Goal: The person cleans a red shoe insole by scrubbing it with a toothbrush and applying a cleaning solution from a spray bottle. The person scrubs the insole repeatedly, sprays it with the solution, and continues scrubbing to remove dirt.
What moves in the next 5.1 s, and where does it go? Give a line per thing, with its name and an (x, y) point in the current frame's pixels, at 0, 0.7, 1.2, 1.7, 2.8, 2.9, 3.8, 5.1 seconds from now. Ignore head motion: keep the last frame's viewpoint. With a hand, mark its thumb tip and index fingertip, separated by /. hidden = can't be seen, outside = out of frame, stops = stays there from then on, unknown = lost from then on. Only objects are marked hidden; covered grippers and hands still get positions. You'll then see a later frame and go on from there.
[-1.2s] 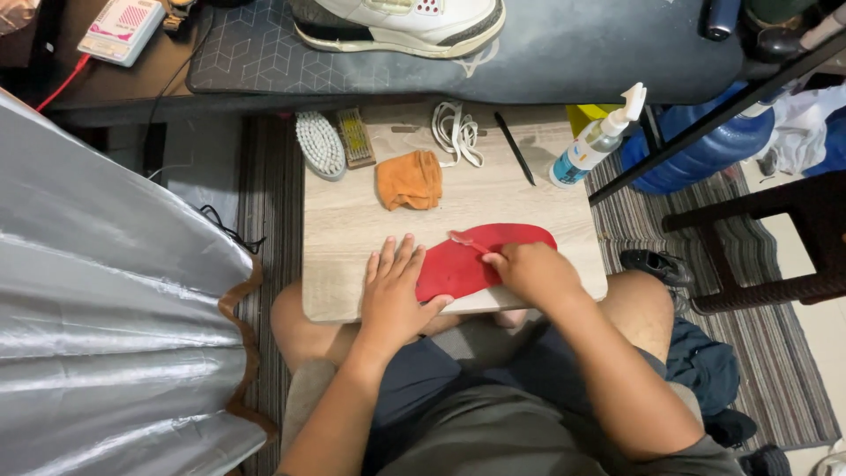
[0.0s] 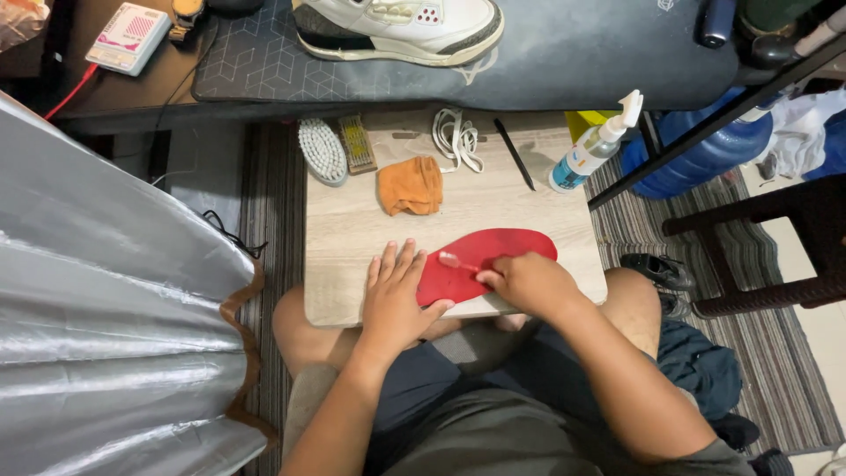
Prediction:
red shoe insole: (481, 262) (484, 262) (480, 261) (481, 261) (483, 260) (480, 263) (476, 253) (443, 245)
red toothbrush: (475, 268) (482, 273) (468, 264) (467, 271) (480, 286) (478, 287) (489, 254) (486, 279)
left hand: (451, 308)/(421, 255) (452, 311)/(422, 256) (451, 309)/(422, 256) (452, 309)/(422, 255) (471, 315)/(425, 271) (466, 312)/(424, 276) (470, 301)/(457, 269) (462, 300)/(432, 244)
right hand: (479, 275)/(499, 282) (494, 278)/(512, 288) (474, 269)/(492, 281) (474, 280)/(495, 290) (499, 316)/(497, 294) (500, 319)/(496, 298) (511, 265)/(505, 259) (515, 298)/(509, 288)

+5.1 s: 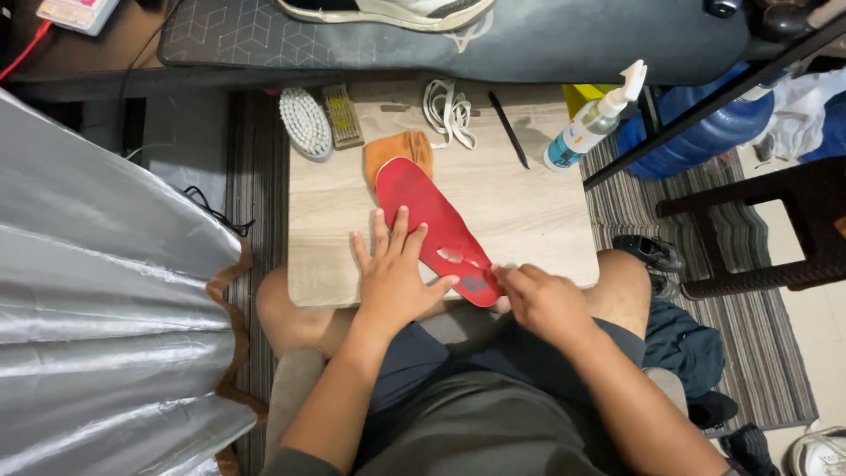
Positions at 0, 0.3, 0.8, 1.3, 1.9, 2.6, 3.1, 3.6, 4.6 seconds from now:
red toothbrush: (477, 266) (471, 271) (467, 269) (483, 249) (460, 274) (463, 267) (477, 249) (477, 246) (478, 256)
right hand: (506, 286)/(500, 276) (495, 303)/(487, 284) (493, 302)/(487, 275) (506, 283)/(498, 260) (484, 305)/(471, 287) (481, 286)/(487, 276) (492, 266)/(509, 274) (487, 260)/(505, 271) (488, 267)/(508, 279)

